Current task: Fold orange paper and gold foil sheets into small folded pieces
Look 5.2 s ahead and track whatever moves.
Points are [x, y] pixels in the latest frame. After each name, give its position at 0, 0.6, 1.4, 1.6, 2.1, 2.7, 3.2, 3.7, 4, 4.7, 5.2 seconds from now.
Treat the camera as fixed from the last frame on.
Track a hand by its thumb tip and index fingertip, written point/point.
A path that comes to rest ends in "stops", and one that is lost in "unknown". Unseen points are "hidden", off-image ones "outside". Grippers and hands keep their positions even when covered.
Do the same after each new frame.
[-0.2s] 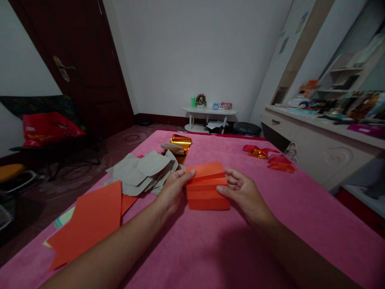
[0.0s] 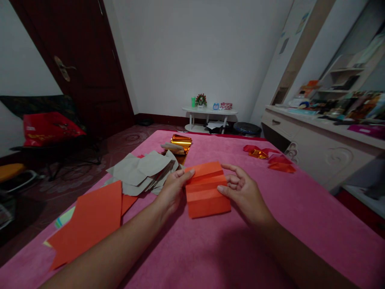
creased orange paper: [207, 189] [206, 185] [207, 188] [211, 189] [214, 187] [209, 186] [210, 182] [210, 181] [209, 176] [209, 174] [203, 179]
left hand: [198, 172]/[200, 172] [200, 171]/[199, 174] [199, 173]/[193, 169] [198, 169]/[196, 163] [207, 188]/[209, 178] [206, 183]/[203, 174] [204, 182]/[205, 179] [203, 181]/[205, 181] [199, 181]/[205, 181] [193, 177]/[195, 171] [198, 176]/[191, 165]
right hand: [218, 186]/[222, 167] [218, 183]/[218, 173] [219, 183]/[222, 168] [222, 181]/[226, 166] [226, 178]/[228, 167] [222, 183]/[225, 169] [222, 182]/[223, 178] [223, 183]/[224, 180] [225, 183]/[225, 182] [229, 192]/[217, 192] [227, 192]/[218, 188]

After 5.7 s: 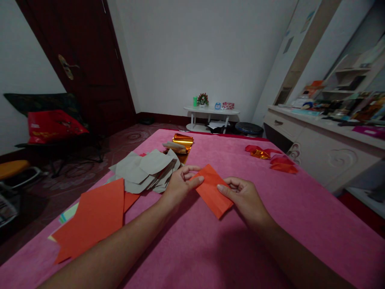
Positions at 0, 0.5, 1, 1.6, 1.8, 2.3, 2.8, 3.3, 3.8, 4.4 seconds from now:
creased orange paper: [213, 190] [217, 188] [214, 176] [212, 173] [213, 174] [212, 178] [210, 177] [209, 183] [209, 174] [208, 181]
left hand: [207, 178]/[202, 171] [212, 186]/[208, 171] [203, 178]/[196, 165] [202, 177]/[195, 164] [205, 179]/[197, 164] [207, 182]/[205, 189] [205, 184]/[205, 185] [205, 184]/[204, 185] [210, 191]/[207, 181] [206, 183]/[204, 175]
right hand: [217, 185]/[216, 187] [224, 179]/[222, 182] [240, 171]/[238, 170] [228, 179]/[229, 179] [228, 179]/[228, 182] [229, 179]/[228, 180] [227, 178]/[225, 179] [220, 183]/[219, 188] [220, 183]/[218, 186] [224, 183]/[226, 177]

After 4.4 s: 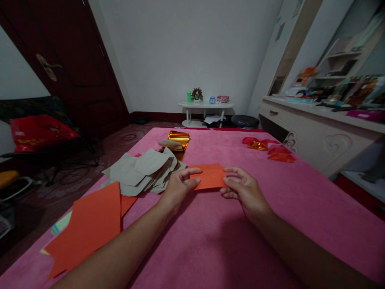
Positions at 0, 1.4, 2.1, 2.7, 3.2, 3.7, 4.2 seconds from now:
creased orange paper: [207, 177] [204, 191] [200, 187] [203, 172] [202, 194] [216, 189] [216, 174]
left hand: [204, 179]/[202, 171] [203, 174]/[202, 177] [199, 171]/[197, 173] [199, 174]/[197, 169] [191, 180]/[189, 177] [203, 184]/[195, 190] [200, 173]/[202, 166]
right hand: [223, 177]/[225, 171] [218, 183]/[223, 192] [228, 177]/[220, 164] [222, 178]/[220, 181] [229, 171]/[223, 182] [222, 177]/[218, 167] [225, 173]/[224, 169]

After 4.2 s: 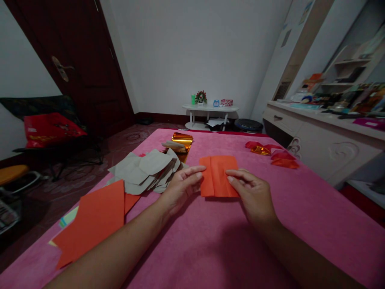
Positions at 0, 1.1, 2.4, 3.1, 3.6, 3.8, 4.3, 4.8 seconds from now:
creased orange paper: [219, 177] [207, 195] [223, 186] [211, 176] [212, 175] [213, 176] [214, 187] [209, 171]
left hand: [203, 175]/[205, 168] [202, 177]/[200, 171] [215, 191]/[215, 187] [204, 179]/[202, 177] [207, 181]/[206, 173] [207, 182]/[207, 175] [204, 185]/[205, 182] [205, 177]/[207, 177]
right hand: [227, 177]/[227, 173] [222, 184]/[215, 176] [230, 175]/[227, 172] [231, 171]/[229, 162] [226, 181]/[224, 171] [226, 182]/[224, 178] [230, 183]/[225, 181] [227, 184]/[221, 178]

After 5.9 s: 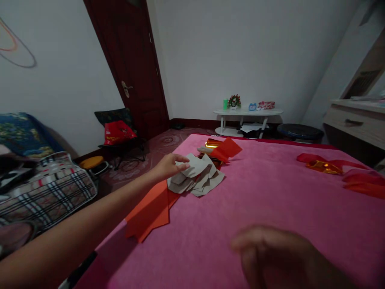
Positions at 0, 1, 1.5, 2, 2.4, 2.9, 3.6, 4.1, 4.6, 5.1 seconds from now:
creased orange paper: [227, 149] [232, 173] [231, 170] [225, 150] [224, 153] stops
gold foil sheet with grey backing: [192, 165] [279, 253] [279, 240] [280, 230] [291, 220] [282, 275] [271, 268] [269, 250] [270, 239] [272, 237]
left hand: [192, 167]/[191, 162] [254, 251]/[269, 253] [246, 195]/[247, 172] [262, 170]/[267, 169] [256, 198]/[268, 198] outside/[279, 275] [263, 235]/[255, 217] [268, 229]/[264, 228] unknown

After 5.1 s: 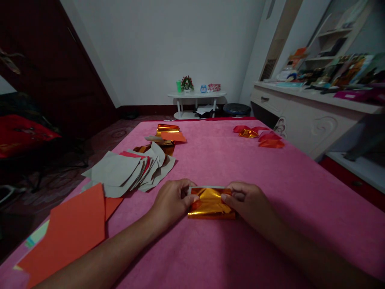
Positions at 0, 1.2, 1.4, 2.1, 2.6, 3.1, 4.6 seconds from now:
left hand: [197, 197]/[197, 196] [205, 198]/[205, 186] [204, 195]/[205, 185] [204, 190]/[206, 192] [198, 187]/[201, 196] [196, 188]/[200, 194] [193, 187]/[190, 193]
right hand: [223, 195]/[229, 201] [226, 188]/[229, 196] [226, 188]/[229, 196] [225, 188]/[227, 195] [227, 189]/[226, 191] [232, 186]/[232, 193] [233, 184]/[235, 192]

